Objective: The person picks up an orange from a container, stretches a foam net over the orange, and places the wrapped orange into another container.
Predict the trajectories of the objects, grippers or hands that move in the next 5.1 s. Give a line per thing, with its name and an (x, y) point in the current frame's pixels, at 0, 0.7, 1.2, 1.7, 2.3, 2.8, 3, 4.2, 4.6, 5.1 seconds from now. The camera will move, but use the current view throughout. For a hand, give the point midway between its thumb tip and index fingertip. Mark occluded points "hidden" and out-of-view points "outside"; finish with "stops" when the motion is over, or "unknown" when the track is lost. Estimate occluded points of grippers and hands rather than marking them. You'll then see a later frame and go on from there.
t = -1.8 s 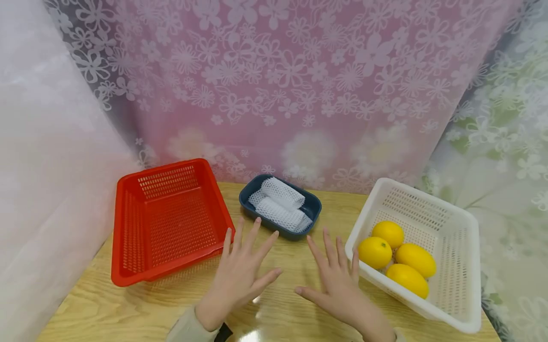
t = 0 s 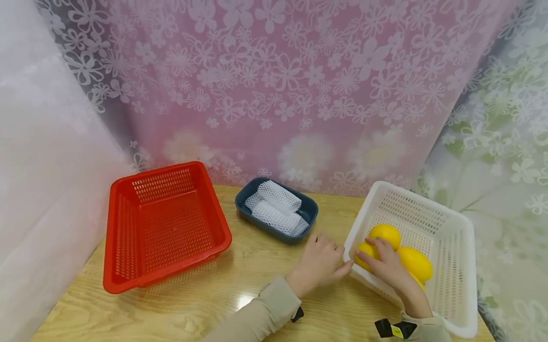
yellow orange: (369, 254) (366, 254) (367, 254) (370, 250) (371, 247) (336, 257) (319, 263) (282, 275) stops
left hand: (348, 257) (350, 256) (350, 257) (351, 256) (343, 251) (323, 249) (312, 250) (280, 259) (285, 258) (295, 267)
right hand: (365, 244) (365, 250) (365, 251) (368, 246) (367, 243) (334, 253) (318, 260) (286, 274) (284, 273) (290, 271)

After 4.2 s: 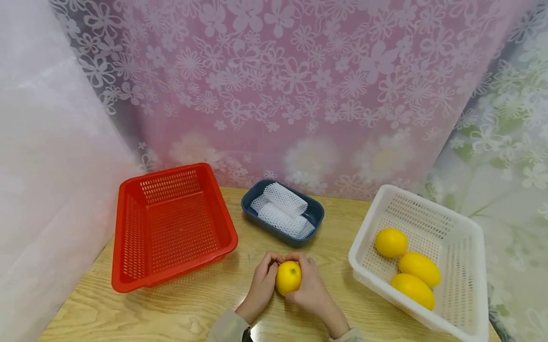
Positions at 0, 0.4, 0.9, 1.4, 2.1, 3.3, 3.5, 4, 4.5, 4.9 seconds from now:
white foam net sleeve: (286, 199) (286, 199) (286, 199) (286, 199) (286, 199) (285, 199) (284, 199) (284, 204) (281, 205) (275, 220)
left hand: (286, 261) (291, 260) (301, 270) (301, 273) (302, 274) (302, 273) (302, 274) (302, 274) (302, 274) (295, 264)
right hand: (292, 276) (289, 275) (296, 273) (309, 256) (303, 212) (301, 202) (304, 201) (310, 197) (319, 202) (316, 216)

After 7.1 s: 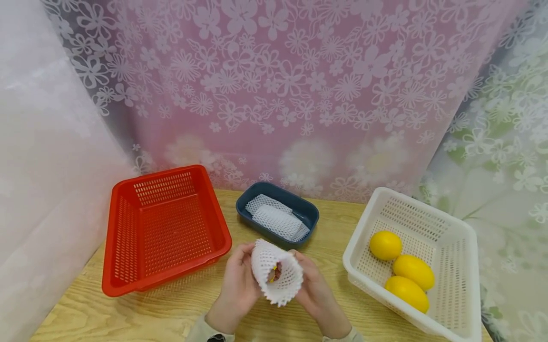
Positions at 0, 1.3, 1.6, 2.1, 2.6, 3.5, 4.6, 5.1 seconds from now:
white foam net sleeve: (277, 272) (296, 288) (292, 283) (288, 276) (282, 279) (279, 284) stops
left hand: (265, 246) (285, 264) (283, 257) (280, 255) (273, 259) (273, 265) (271, 264) (277, 261)

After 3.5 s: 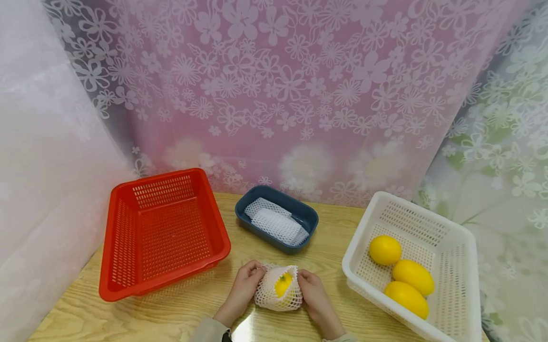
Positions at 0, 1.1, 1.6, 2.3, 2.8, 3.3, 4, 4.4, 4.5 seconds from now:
yellow orange: (280, 288) (280, 288) (280, 288) (281, 287) (278, 285) (277, 285) (276, 282) stops
left hand: (272, 269) (270, 268) (276, 265) (293, 286) (289, 282) (289, 282) (287, 279) stops

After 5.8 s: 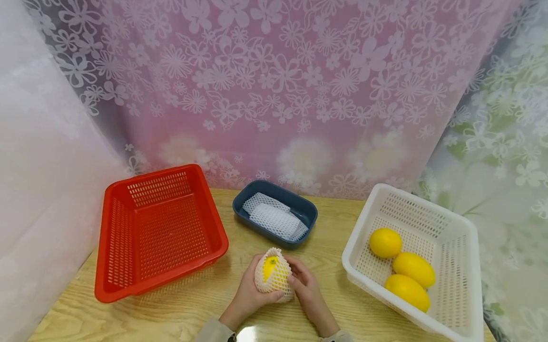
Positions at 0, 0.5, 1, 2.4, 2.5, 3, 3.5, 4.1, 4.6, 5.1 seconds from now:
yellow orange: (273, 274) (274, 274) (272, 274) (281, 273) (282, 272) (287, 268) (282, 267) (283, 265) (275, 270) (259, 274)
white foam net sleeve: (274, 275) (275, 276) (272, 275) (281, 275) (282, 273) (286, 270) (282, 269) (283, 267) (275, 272) (259, 275)
left hand: (284, 271) (283, 272) (279, 264) (274, 257) (274, 258) (283, 263) (281, 261) (275, 258) (275, 260) (266, 266)
right hand: (290, 265) (288, 266) (288, 264) (292, 265) (294, 263) (297, 262) (299, 259) (303, 257) (289, 260) (279, 257)

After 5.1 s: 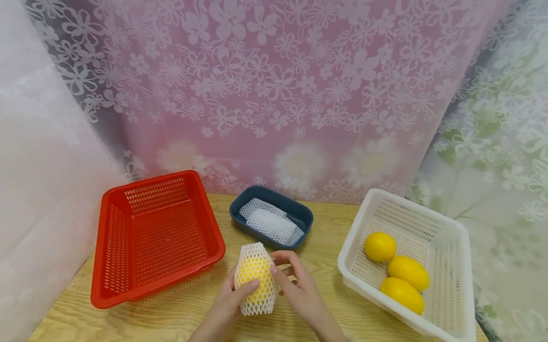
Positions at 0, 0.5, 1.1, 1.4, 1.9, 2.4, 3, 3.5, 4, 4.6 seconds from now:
yellow orange: (255, 277) (241, 292) (212, 267) (177, 224) (165, 204) (170, 213) (177, 210) (175, 217) (174, 229) (174, 229)
white foam net sleeve: (255, 278) (241, 293) (212, 269) (177, 225) (166, 203) (172, 214) (177, 211) (176, 218) (174, 230) (174, 230)
left hand: (262, 269) (250, 283) (222, 256) (189, 217) (175, 203) (183, 210) (190, 209) (193, 207) (208, 205) (244, 230)
right hand: (276, 259) (252, 235) (223, 226) (220, 224) (221, 226) (221, 226) (220, 225) (221, 225) (221, 227) (256, 233)

